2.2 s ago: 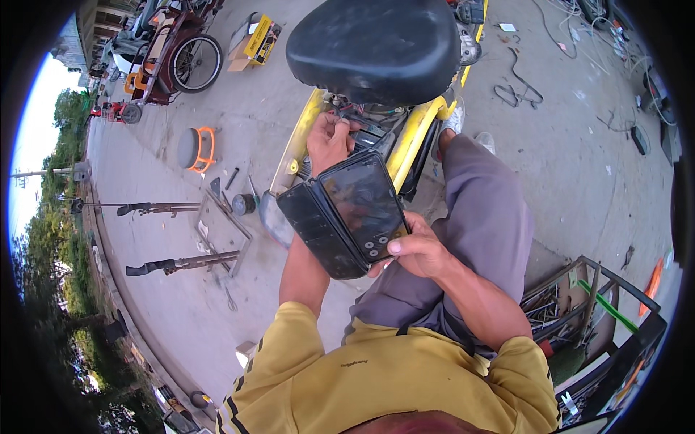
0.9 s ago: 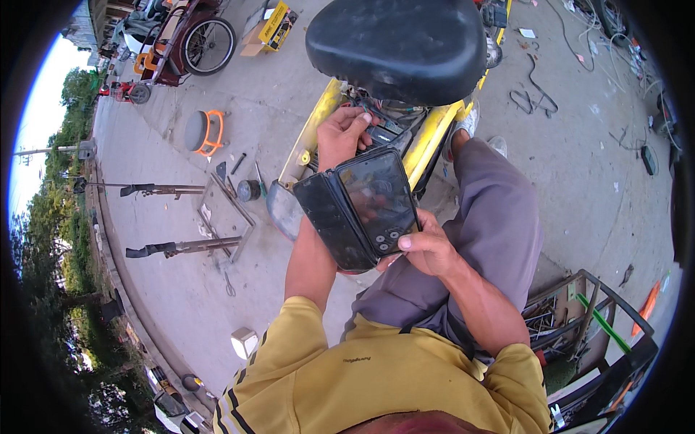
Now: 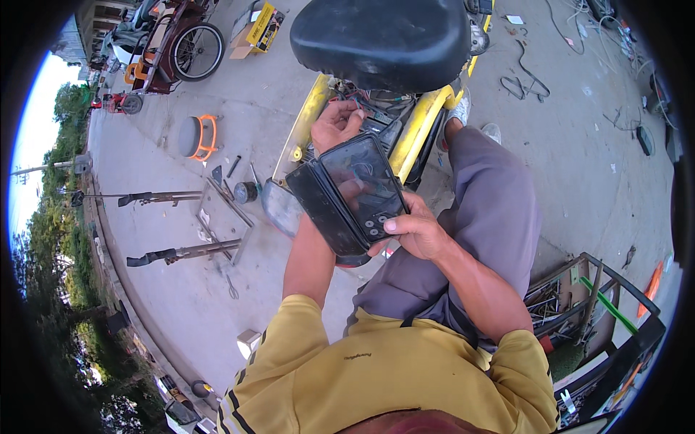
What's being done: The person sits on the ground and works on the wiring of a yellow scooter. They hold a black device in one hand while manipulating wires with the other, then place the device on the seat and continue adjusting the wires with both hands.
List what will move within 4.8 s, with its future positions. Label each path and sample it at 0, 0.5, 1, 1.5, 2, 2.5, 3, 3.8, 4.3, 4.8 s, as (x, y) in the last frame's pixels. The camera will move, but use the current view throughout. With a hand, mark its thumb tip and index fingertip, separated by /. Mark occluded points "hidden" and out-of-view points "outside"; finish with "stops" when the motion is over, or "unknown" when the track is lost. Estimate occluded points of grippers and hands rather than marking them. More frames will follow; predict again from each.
black phone in flip case: (347, 195) (349, 202) (347, 204) (347, 205) (343, 203) (352, 180) (345, 187) (344, 198) stops
left hand: (359, 110)/(356, 105) (345, 111)/(345, 104) (345, 113)/(347, 105) (348, 112)/(348, 105) (351, 106)/(344, 105) (352, 102)/(346, 101) (352, 103)/(352, 102) (361, 112)/(357, 102) stops
right hand: (390, 224)/(365, 197) (393, 230)/(367, 202) (392, 232)/(367, 209) (393, 233)/(367, 210) (390, 232)/(364, 208) (386, 209)/(365, 187) (385, 215)/(362, 191) (389, 224)/(364, 197) stops

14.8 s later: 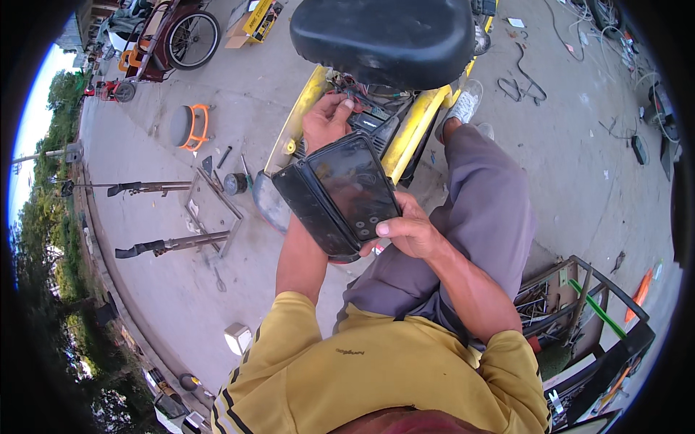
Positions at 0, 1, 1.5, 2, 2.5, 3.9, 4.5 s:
black phone in flip case: (337, 195) (342, 182) (341, 181) (338, 185) (336, 188) (332, 194) (333, 195)
right hand: (384, 229)/(354, 204) (386, 214)/(364, 185) (385, 212)/(364, 182) (383, 217)/(361, 189) (380, 221)/(357, 195) (372, 235)/(354, 216) (373, 236)/(353, 217)

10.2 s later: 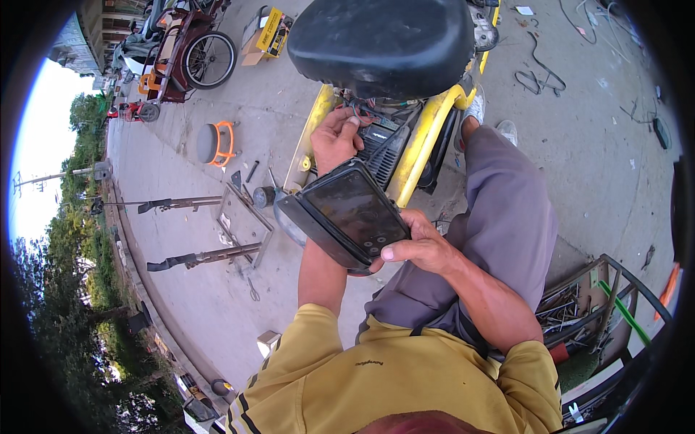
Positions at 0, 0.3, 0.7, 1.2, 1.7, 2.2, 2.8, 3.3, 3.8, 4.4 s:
black phone in flip case: (344, 215) (344, 215) (346, 216) (345, 219) (350, 226) (355, 232) (353, 232) stops
left hand: (355, 118)/(357, 112) (359, 118)/(357, 111) (358, 117)/(354, 117) (363, 119)/(358, 115) (364, 116)/(372, 116) (380, 120)/(380, 123) (369, 121)/(367, 119) (368, 117)/(365, 112) (366, 119)/(365, 118) (359, 123)/(357, 113)
right hand: (386, 253)/(366, 233) (385, 254)/(365, 234) (386, 255)/(366, 235) (389, 256)/(368, 235) (398, 255)/(370, 232) (403, 259)/(373, 241) (401, 260)/(374, 244) (398, 267)/(372, 246) stops

